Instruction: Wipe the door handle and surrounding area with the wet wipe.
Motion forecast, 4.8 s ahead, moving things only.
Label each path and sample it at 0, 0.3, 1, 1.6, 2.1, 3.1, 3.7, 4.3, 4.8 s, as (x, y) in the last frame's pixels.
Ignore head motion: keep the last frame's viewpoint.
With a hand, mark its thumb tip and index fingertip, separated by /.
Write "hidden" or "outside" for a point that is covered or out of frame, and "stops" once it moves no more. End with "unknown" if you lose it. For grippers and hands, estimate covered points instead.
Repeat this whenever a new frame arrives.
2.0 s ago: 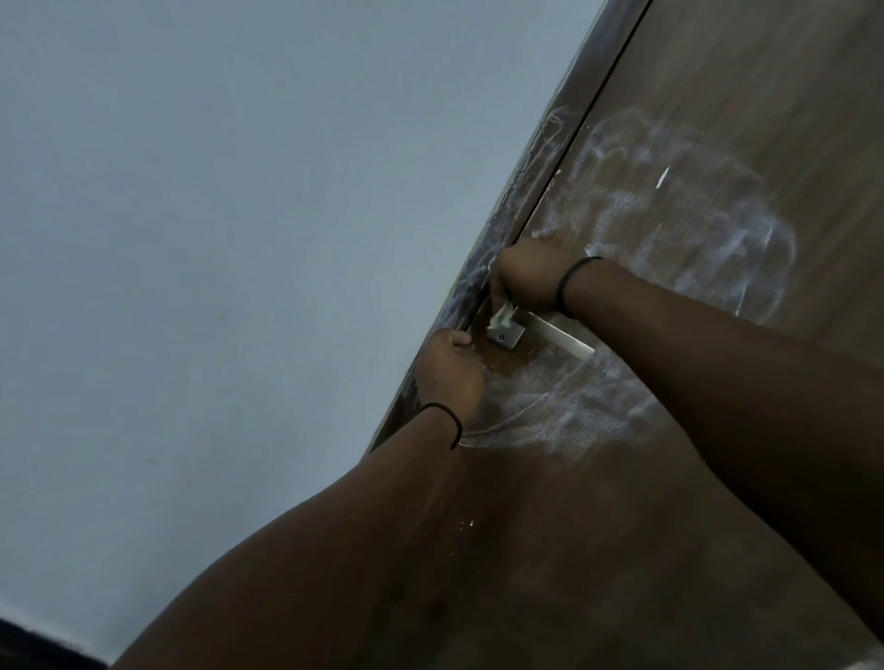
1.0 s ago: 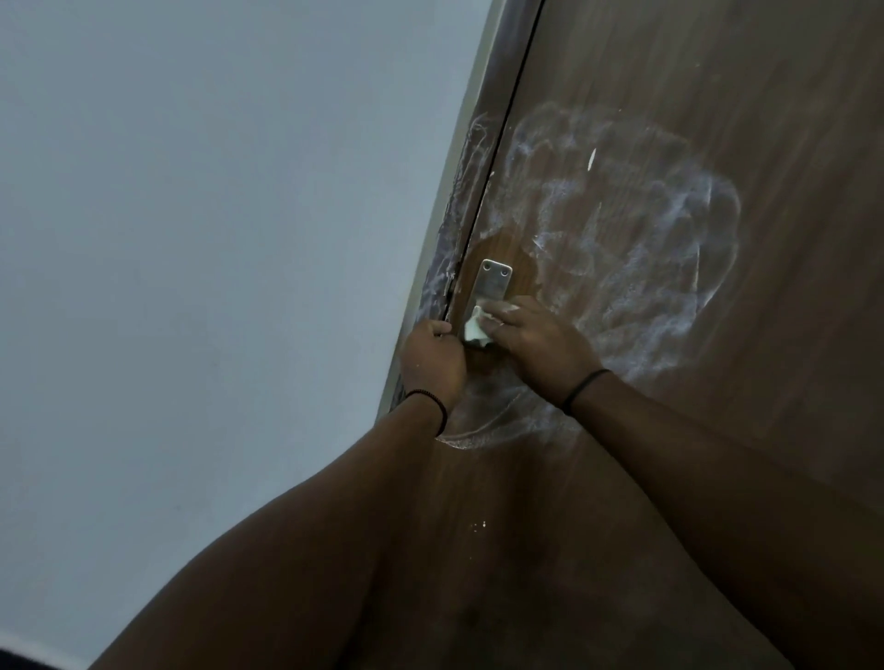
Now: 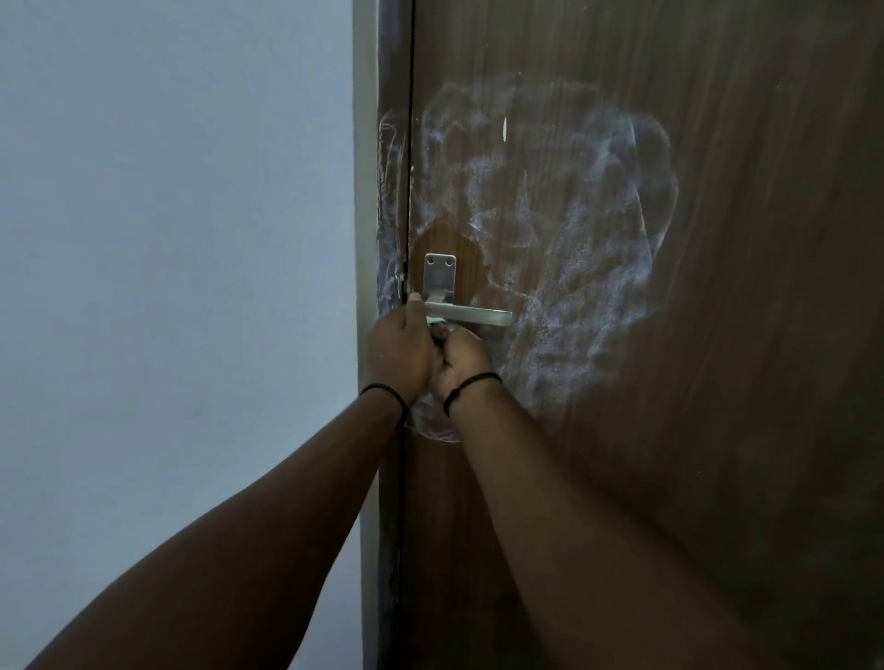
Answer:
small white wet wipe: (438, 322) (513, 317) (479, 366) (407, 332) (416, 271) (442, 373) (464, 348) (455, 348) (530, 328)
left hand: (412, 294)/(432, 336) (432, 303)/(457, 321) (415, 349)/(433, 357) (397, 330)/(402, 320) (402, 283)/(408, 273) (431, 376)/(442, 375) (422, 367)/(434, 359) (411, 342)/(423, 341) (425, 299)/(430, 292)
right hand: (429, 324)/(414, 314) (507, 333)/(504, 323) (485, 372)/(498, 357) (432, 357)/(427, 347) (462, 389)/(454, 388) (448, 372)/(441, 360) (465, 346)/(469, 338) (454, 352)/(453, 349) (536, 327)/(533, 320)

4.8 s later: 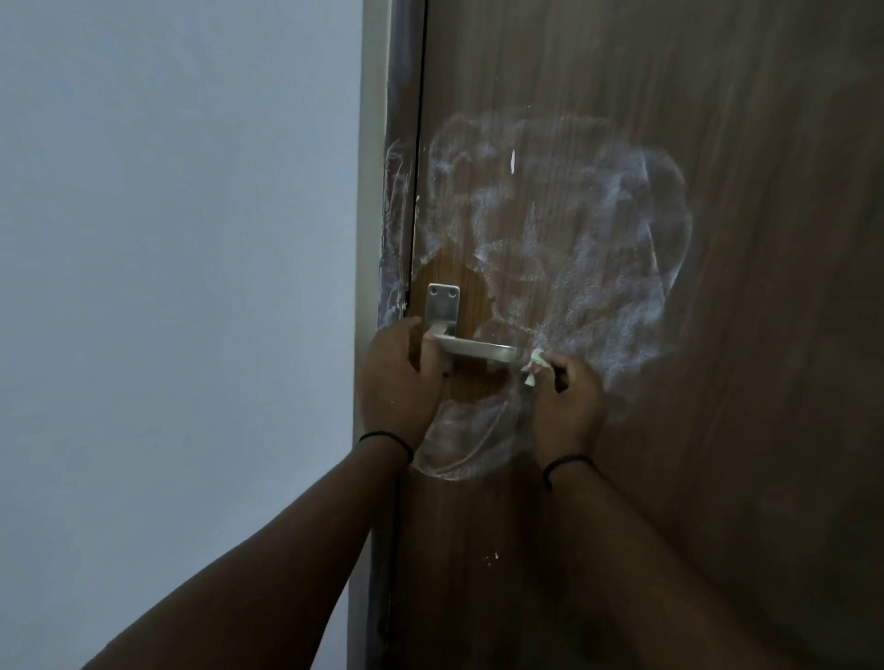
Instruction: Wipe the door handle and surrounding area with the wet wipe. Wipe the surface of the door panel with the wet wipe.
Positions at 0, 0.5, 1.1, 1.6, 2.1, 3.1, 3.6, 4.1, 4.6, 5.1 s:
small white wet wipe: (535, 365) (427, 256) (414, 219) (387, 256) (385, 177) (430, 194) (418, 179) (436, 184) (414, 135) (475, 131)
left hand: (426, 332)/(431, 325) (454, 321)/(449, 288) (447, 324)/(446, 287) (449, 326)/(449, 303) (449, 328)/(446, 289) (451, 329)/(446, 290) (452, 327)/(445, 292) (456, 291)/(450, 264) stops
right hand: (541, 364)/(538, 356) (442, 259)/(429, 264) (424, 225)/(415, 226) (397, 254)/(387, 258) (401, 180)/(391, 181) (436, 197)/(432, 199) (427, 182)/(421, 185) (453, 202)/(442, 193) (433, 182)/(419, 131) (491, 181)/(485, 131)

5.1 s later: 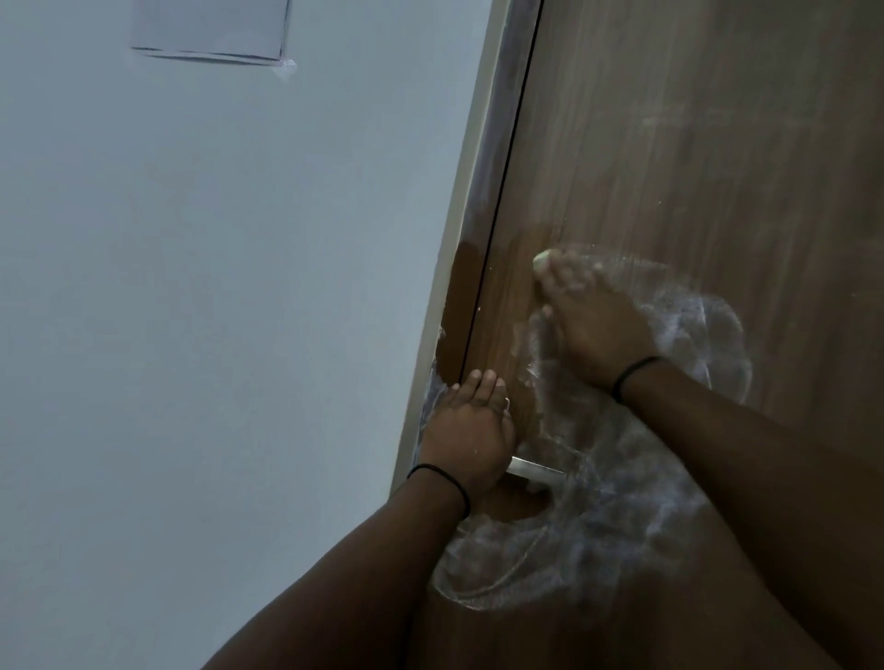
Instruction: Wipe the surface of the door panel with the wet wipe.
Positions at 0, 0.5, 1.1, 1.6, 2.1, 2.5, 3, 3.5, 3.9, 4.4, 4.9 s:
small white wet wipe: (541, 258) (540, 260) (532, 301) (508, 364) (552, 381) (581, 337) (552, 326) (601, 286) (603, 256) (587, 228) (607, 282)
left hand: (502, 408)/(499, 376) (504, 407)/(500, 373) (501, 409)/(500, 374) (499, 409)/(498, 372) (502, 412)/(497, 377) (533, 394)/(524, 354) stops
right hand: (553, 304)/(550, 259) (543, 308)/(545, 262) (544, 342)/(541, 301) (533, 404)/(514, 360) (572, 423)/(560, 375) (587, 380)/(588, 333) (556, 370)/(559, 322) (604, 326)/(605, 284) (594, 303)/(606, 259) (570, 275)/(590, 231) (599, 332)/(611, 284)

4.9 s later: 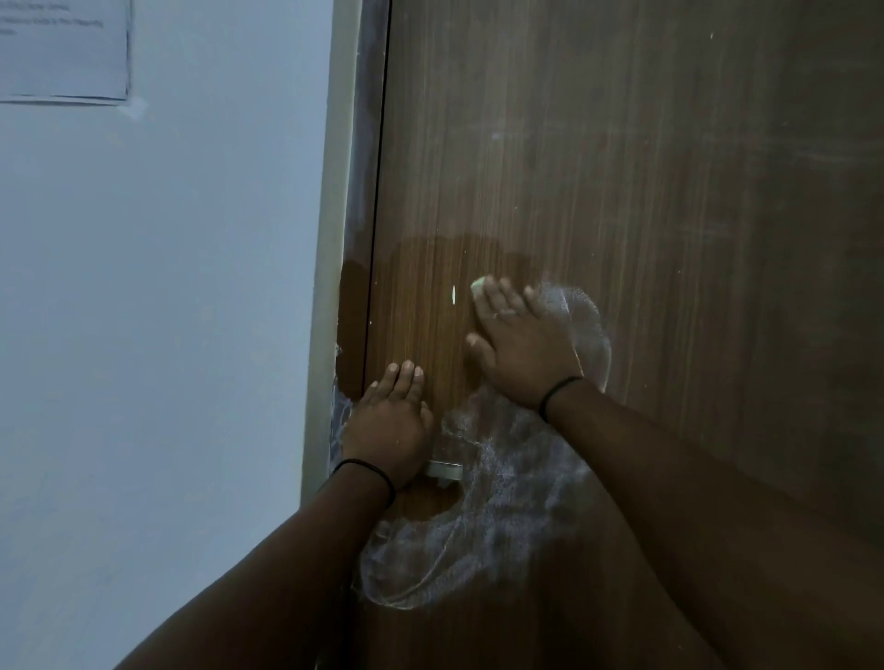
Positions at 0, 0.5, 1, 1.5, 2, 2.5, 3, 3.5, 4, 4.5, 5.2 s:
small white wet wipe: (478, 286) (509, 303) (562, 272) (519, 326) (477, 375) (559, 354) (601, 328) (574, 324) (555, 364) (502, 387) (522, 403)
left hand: (421, 398)/(417, 361) (423, 399)/(418, 364) (424, 401)/(417, 368) (424, 407)/(415, 372) (419, 409)/(413, 375) (433, 406)/(417, 377) (435, 404)/(420, 375) (432, 398)/(422, 362) (424, 414)/(415, 379) (419, 427)/(413, 390) (426, 436)/(418, 397)
right hand: (476, 332)/(484, 287) (513, 346)/(516, 302) (539, 313)/(568, 274) (507, 373)/(524, 326) (492, 416)/(482, 375) (566, 395)/(563, 354) (596, 368)/(610, 329) (566, 368)/(578, 327) (555, 414)/(560, 369) (506, 434)/(505, 391) (524, 450)/(526, 406)

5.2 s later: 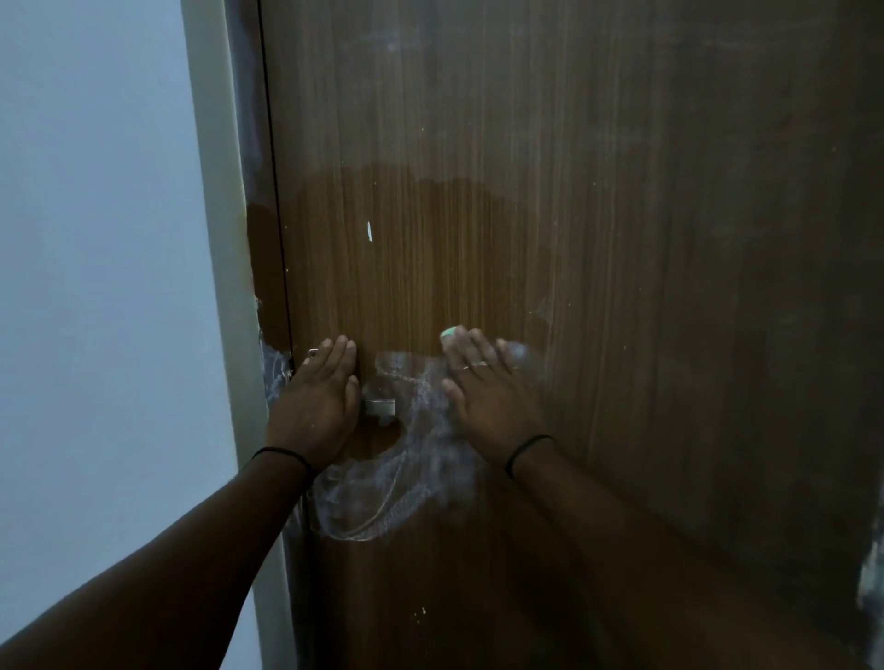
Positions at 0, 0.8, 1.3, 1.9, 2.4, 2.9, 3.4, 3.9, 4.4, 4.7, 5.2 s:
small white wet wipe: (449, 334) (476, 366) (528, 342) (516, 344) (501, 371) (486, 395) (457, 369) (415, 366) (451, 398) (384, 346) (367, 390)
left hand: (354, 377)/(347, 342) (355, 371)/(347, 341) (356, 371)/(348, 342) (369, 406)/(356, 368) (319, 434)/(292, 399) (335, 492)/(315, 458) (356, 434)/(338, 483) (366, 424)/(348, 456) (365, 423)/(343, 453) stops
right hand: (453, 379)/(454, 337) (472, 417)/(481, 370) (514, 387)/(534, 343) (499, 392)/(521, 348) (485, 419)/(507, 374) (475, 453)/(492, 400) (445, 425)/(463, 374) (413, 422)/(422, 370) (463, 447)/(460, 401) (412, 389)/(396, 346) (399, 432)/(379, 391)

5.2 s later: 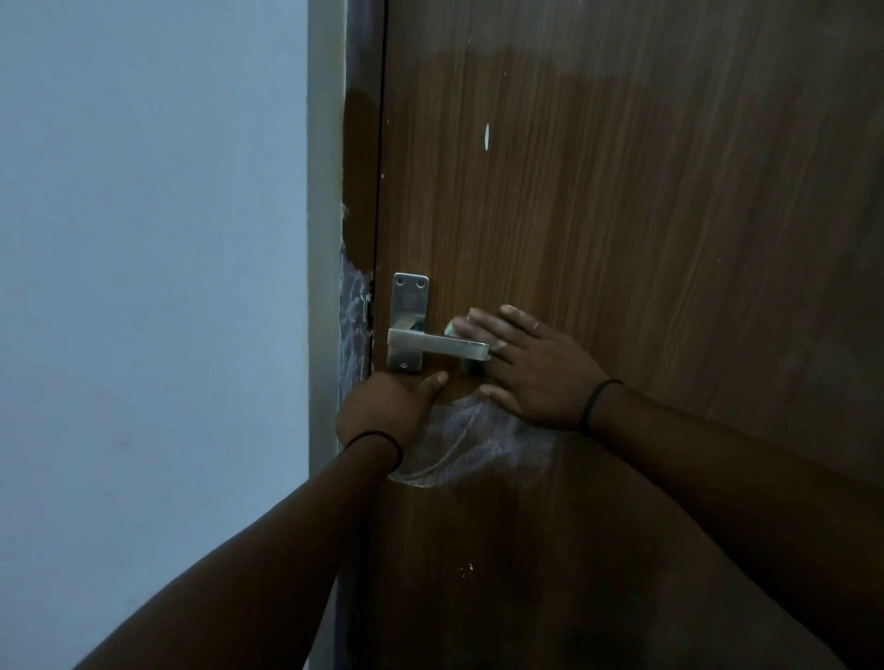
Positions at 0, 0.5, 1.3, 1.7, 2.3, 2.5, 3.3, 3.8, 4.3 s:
small white wet wipe: (452, 329) (505, 323) (560, 339) (588, 361) (551, 420) (605, 385) (596, 385) (487, 384) (501, 455)
left hand: (442, 369)/(413, 389) (442, 370)/(406, 391) (433, 386)/(401, 423) (452, 392)/(429, 433) (465, 420)/(429, 440) (465, 427)/(427, 470) (461, 447)/(423, 498) (440, 467)/(411, 516) (443, 501)/(412, 552)
right hand: (482, 381)/(463, 332) (523, 379)/(515, 326) (564, 398)/(572, 345) (575, 420)/(598, 367) (549, 483)/(558, 425) (577, 443)/(610, 392) (571, 441)/(603, 391) (480, 443)/(495, 390) (504, 515)/(509, 459)

